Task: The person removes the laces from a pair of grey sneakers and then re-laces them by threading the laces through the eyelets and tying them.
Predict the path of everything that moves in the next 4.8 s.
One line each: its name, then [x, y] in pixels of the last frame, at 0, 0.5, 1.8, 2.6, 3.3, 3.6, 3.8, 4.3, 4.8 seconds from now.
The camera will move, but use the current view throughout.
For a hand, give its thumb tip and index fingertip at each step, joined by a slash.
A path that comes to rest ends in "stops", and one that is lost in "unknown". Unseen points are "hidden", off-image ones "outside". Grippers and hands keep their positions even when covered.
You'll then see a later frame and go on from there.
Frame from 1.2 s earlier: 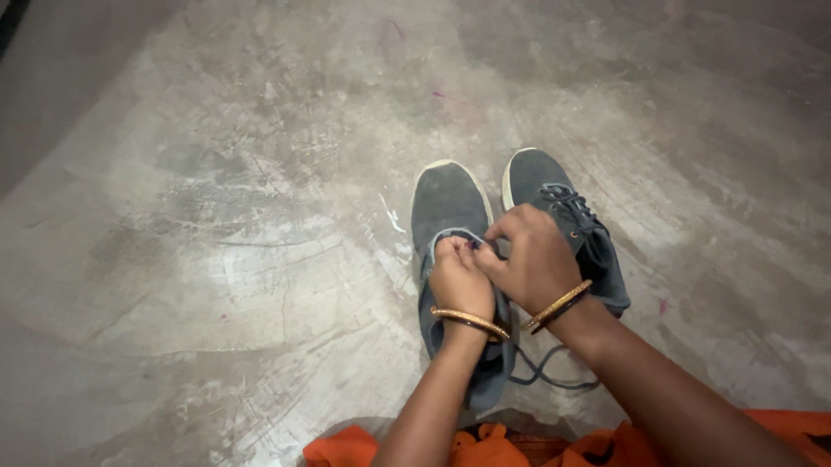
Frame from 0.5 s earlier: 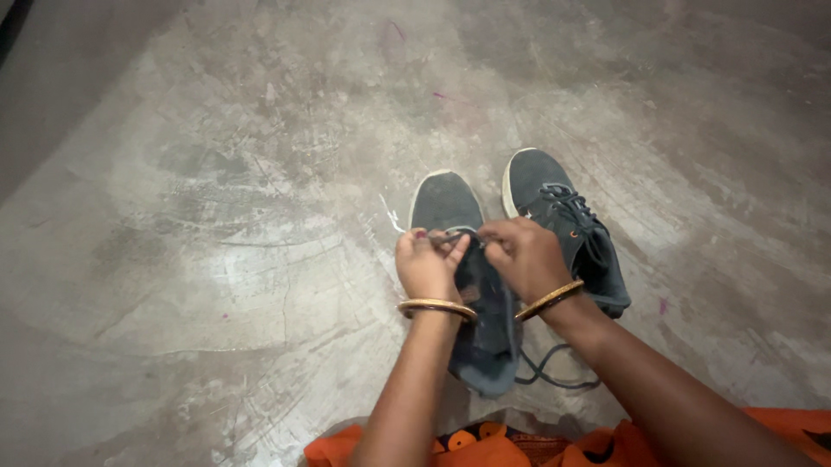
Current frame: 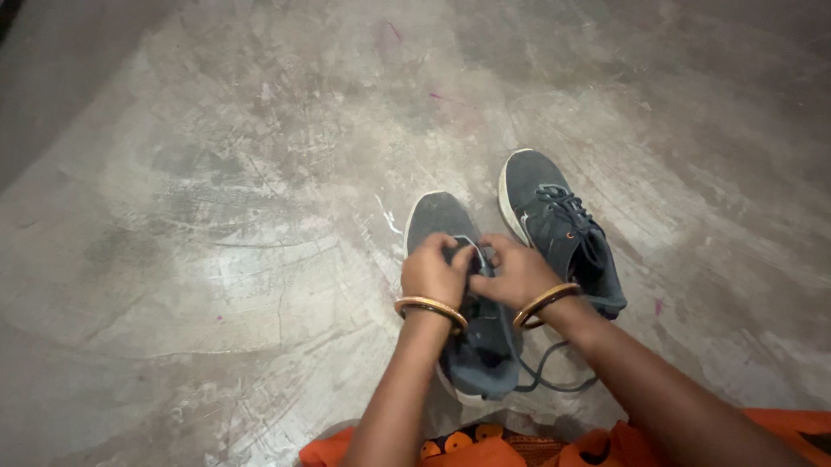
dark grey shoelace: [467, 246] [470, 248] [453, 243] [439, 243] [460, 236] [453, 236] [440, 239] [468, 243] [479, 245]
left hand: [469, 246]/[450, 242] [457, 248]/[455, 252] [413, 227]/[414, 219] [390, 190]/[404, 193] [461, 256]/[460, 250] [423, 239]/[429, 237] [356, 233]/[373, 223] [386, 205]/[401, 209] [394, 202]/[410, 206]
right hand: [479, 275]/[486, 238] [490, 265]/[488, 242] [491, 266]/[503, 256] [496, 265]/[514, 253] [486, 272]/[481, 245] [489, 273]/[488, 249] [488, 274]/[489, 251] [524, 245]/[512, 214] [571, 163]/[567, 146]

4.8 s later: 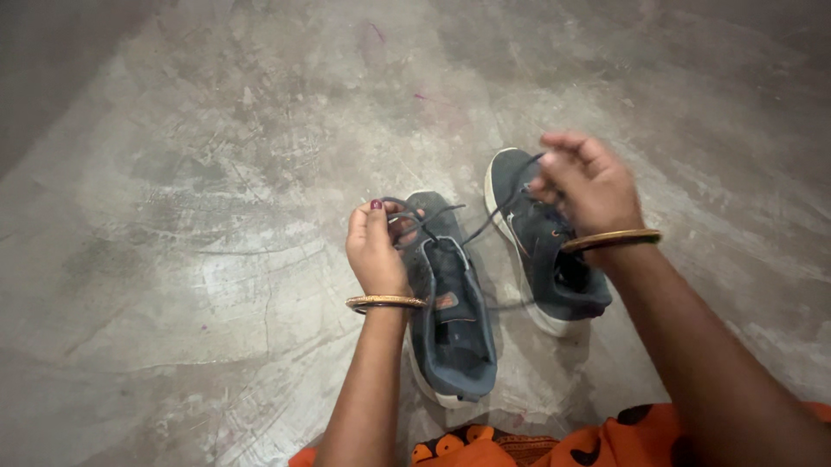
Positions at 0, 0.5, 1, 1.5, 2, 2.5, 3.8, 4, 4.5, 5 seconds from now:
grey sneaker with white sole: [447, 296] [447, 296] [450, 293] [449, 294] [450, 292] [450, 292] [459, 281] stops
dark grey shoelace: [461, 243] [466, 243] [457, 245] [453, 246] [459, 233] [469, 226] [479, 245] [477, 244] [469, 237] [468, 242]
left hand: [374, 203]/[391, 206] [419, 212]/[415, 221] [443, 267]/[432, 267] [435, 231]/[405, 231] [419, 195]/[434, 198] [440, 213]/[443, 202] [459, 259]/[444, 230] [458, 259]/[452, 236] [457, 256]/[453, 236] [451, 253]/[447, 233]
right hand: [548, 158]/[544, 140] [489, 236]/[482, 218] [464, 272]/[461, 247] [463, 272]/[460, 248] [470, 250]/[471, 248] [497, 228]/[500, 211] [486, 233]/[485, 231] [485, 241]/[488, 234] [476, 236]/[476, 228] [474, 246]/[476, 237]

